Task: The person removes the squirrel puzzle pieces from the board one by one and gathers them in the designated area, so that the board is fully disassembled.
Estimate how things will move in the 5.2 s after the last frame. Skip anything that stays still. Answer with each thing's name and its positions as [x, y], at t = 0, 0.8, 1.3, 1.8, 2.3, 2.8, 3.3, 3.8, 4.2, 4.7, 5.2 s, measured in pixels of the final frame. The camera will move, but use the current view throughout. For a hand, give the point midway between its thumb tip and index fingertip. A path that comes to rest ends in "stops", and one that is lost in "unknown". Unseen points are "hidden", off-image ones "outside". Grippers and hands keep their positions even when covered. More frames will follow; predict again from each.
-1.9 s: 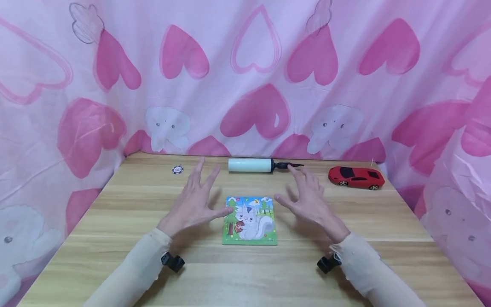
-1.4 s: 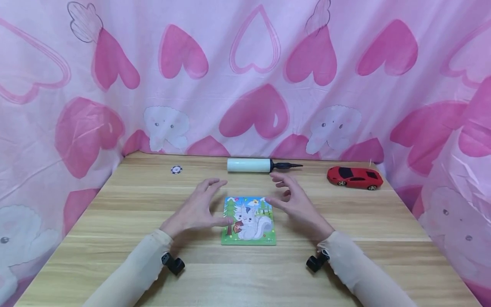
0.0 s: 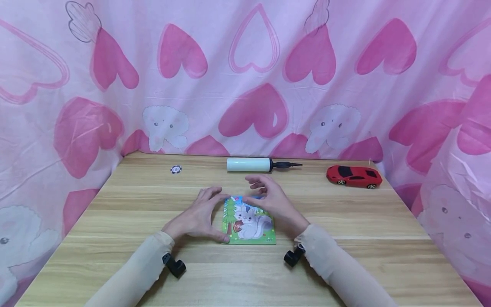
puzzle piece with treetop and blue sky: [234, 206] [234, 206] [234, 206] [234, 206] [234, 206] [234, 204] [242, 191] [254, 181] [272, 172] [302, 168] [319, 175]
right hand: [245, 189] [240, 202] [238, 206] [237, 208] [238, 206] [238, 204] [247, 192] [259, 181] [278, 172] [308, 167] [327, 176]

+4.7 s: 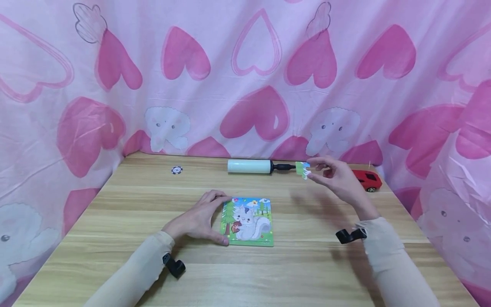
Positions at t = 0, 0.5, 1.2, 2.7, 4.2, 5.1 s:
puzzle piece with treetop and blue sky: [303, 170] [320, 177] [320, 199] [320, 204] hidden [321, 204]
right hand: [309, 169] [327, 178] [327, 197] [327, 203] [288, 179] [248, 194]

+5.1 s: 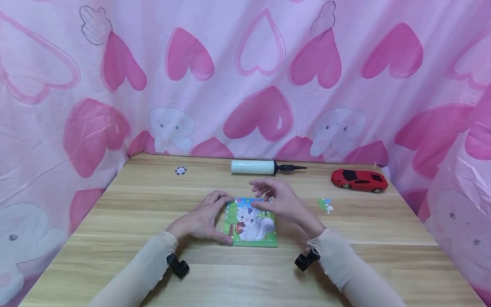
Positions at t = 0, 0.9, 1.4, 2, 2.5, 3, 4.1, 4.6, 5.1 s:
puzzle piece with tree and squirrel face: [237, 218] [237, 218] [237, 218] [236, 219] [237, 218] [239, 216] [285, 184] [310, 180] [327, 182]
right hand: [251, 195] [237, 217] [234, 220] [234, 221] [234, 220] [236, 218] [283, 186] [309, 182] [326, 185]

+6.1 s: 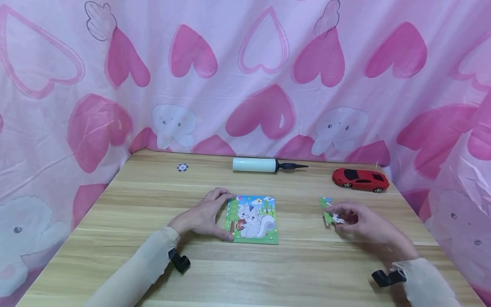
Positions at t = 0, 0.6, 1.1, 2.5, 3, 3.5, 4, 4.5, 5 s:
right hand: [334, 221] [332, 224] [332, 224] [331, 219] [316, 187] [281, 183] [259, 189] [249, 206] [243, 221]

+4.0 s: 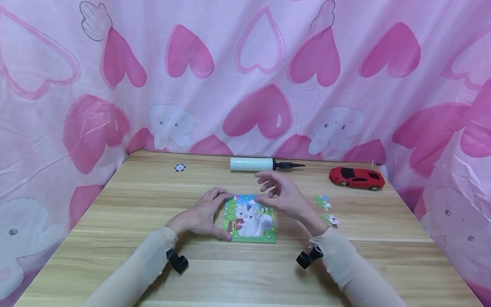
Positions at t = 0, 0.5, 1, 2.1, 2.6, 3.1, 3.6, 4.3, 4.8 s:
puzzle piece with tree trunk and acorn: [235, 229] [235, 229] [235, 229] [236, 228] [236, 229] [236, 228] [236, 224] [247, 207] [264, 194]
right hand: [256, 188] [246, 205] [240, 220] [237, 229] [237, 229] [236, 228] [238, 225] [251, 206] [266, 195]

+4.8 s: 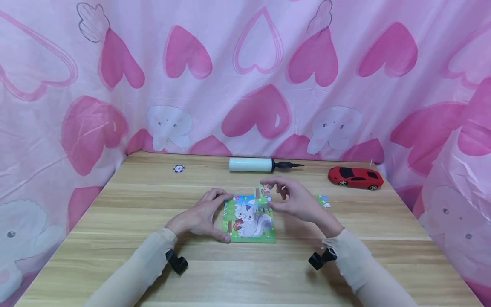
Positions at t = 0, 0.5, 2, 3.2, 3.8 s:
puzzle piece with tree trunk and acorn: [263, 194] [283, 187] [334, 222] [336, 244] [335, 245]
right hand: [265, 195] [286, 187] [338, 224] [339, 245] [339, 245]

